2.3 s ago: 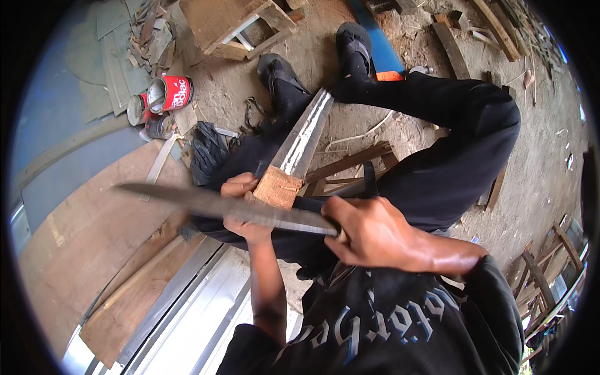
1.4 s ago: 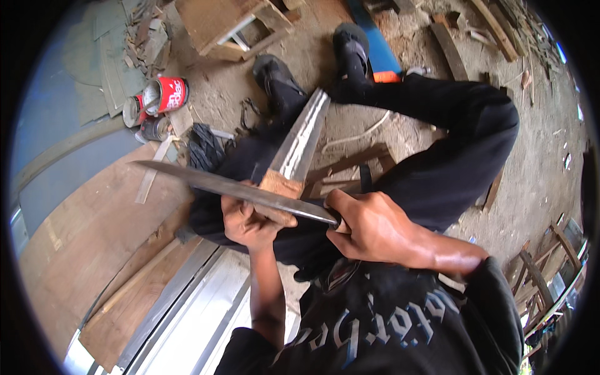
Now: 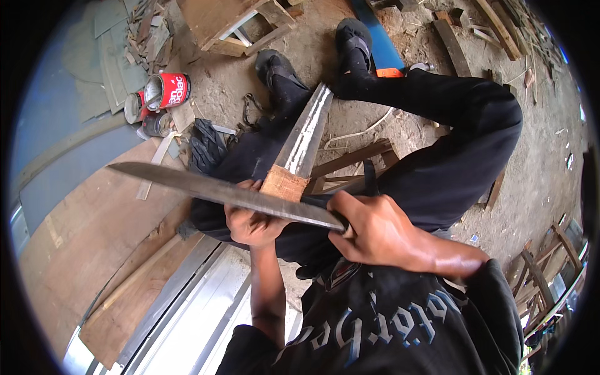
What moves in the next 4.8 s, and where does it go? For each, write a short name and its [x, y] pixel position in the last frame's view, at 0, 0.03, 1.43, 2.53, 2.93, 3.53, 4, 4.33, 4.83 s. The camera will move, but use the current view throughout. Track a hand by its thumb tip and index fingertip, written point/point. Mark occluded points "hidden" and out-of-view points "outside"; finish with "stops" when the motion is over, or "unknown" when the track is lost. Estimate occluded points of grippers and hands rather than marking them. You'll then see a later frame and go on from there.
machete with wooden handle: [246, 198] [243, 201] [268, 163] [321, 137] [318, 135] [335, 120] [333, 115] [355, 106] [358, 105]
curved wooden beam with white stripe: [303, 141] [303, 142] [300, 138] [248, 125] [250, 124] [247, 119] [260, 117] [279, 112] [281, 118]
left hand: [304, 214]/[254, 194] [304, 215]/[256, 194] [300, 203]/[248, 181] [204, 173]/[182, 152] [209, 155]/[186, 146] [203, 137]/[184, 136] [205, 157]/[212, 114] [229, 154]/[232, 107] [257, 159]/[242, 113]
right hand: [336, 227]/[339, 207] [336, 228]/[339, 208] [332, 207]/[332, 184] [330, 181]/[334, 192] [325, 184]/[336, 192] [338, 167]/[349, 178] [338, 166]/[348, 177] [385, 163]/[370, 188] [380, 169]/[369, 192]

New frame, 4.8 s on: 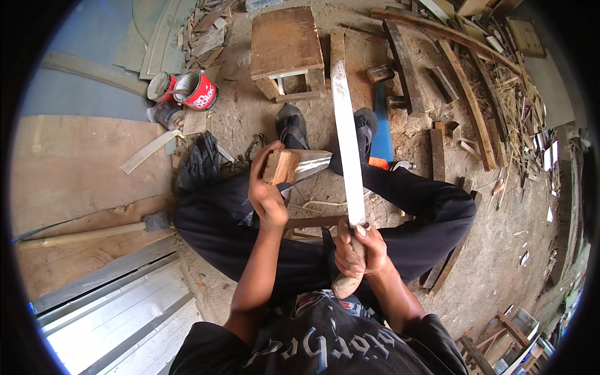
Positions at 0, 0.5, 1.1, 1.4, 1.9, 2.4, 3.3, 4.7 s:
machete with wooden handle: [352, 178] [360, 153] [430, 135] [449, 143] [437, 152] [466, 171] stops
curved wooden beam with white stripe: [305, 164] [273, 174] [241, 176] [255, 149] [282, 145] [334, 122] [284, 23] [291, 36]
short dark wooden beam: hidden hidden hidden hidden hidden hidden [414, 238] [439, 221]
left hand: [277, 185]/[274, 147] [249, 180]/[239, 160] [176, 175]/[200, 153] [164, 185]/[184, 153] [175, 183]/[191, 159] [214, 119]/[235, 98] [201, 22]/[211, 25] [213, 37]/[232, 38]
right hand: [360, 224]/[347, 239] [360, 195]/[374, 170] [412, 150]/[432, 148] [428, 148]/[445, 151] [418, 140]/[421, 144] [442, 122]/[415, 119] [404, 210]/[424, 209] [431, 210]/[448, 200]

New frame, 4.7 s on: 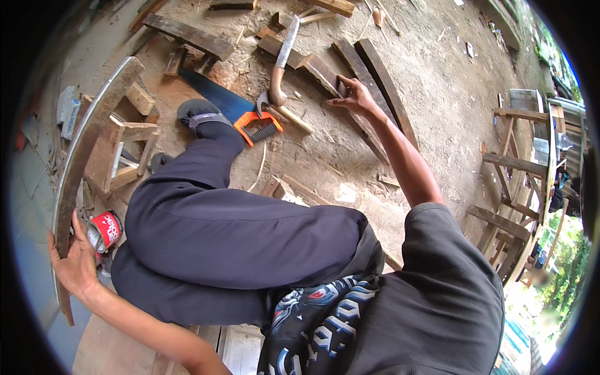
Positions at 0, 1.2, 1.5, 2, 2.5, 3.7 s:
curved wooden beam with white stripe: [80, 155] [88, 154] [91, 173] [82, 185] [87, 165] [63, 224]
long dark wooden beam: [294, 58] [294, 58] [320, 76] [325, 80] [412, 140] [327, 15]
short dark wooden beam: [349, 101] [347, 140] stops
left hand: [56, 231]/[63, 209] [59, 232]/[68, 211] [59, 240]/[67, 217] [58, 244]/[66, 222] [57, 223]/[65, 200] [64, 296]/[53, 255]
right hand: [329, 102]/[337, 77] [345, 128]/[356, 121] [314, 83]/[331, 68] [323, 85]/[334, 79] [387, 127]/[394, 123] [307, 13]/outside

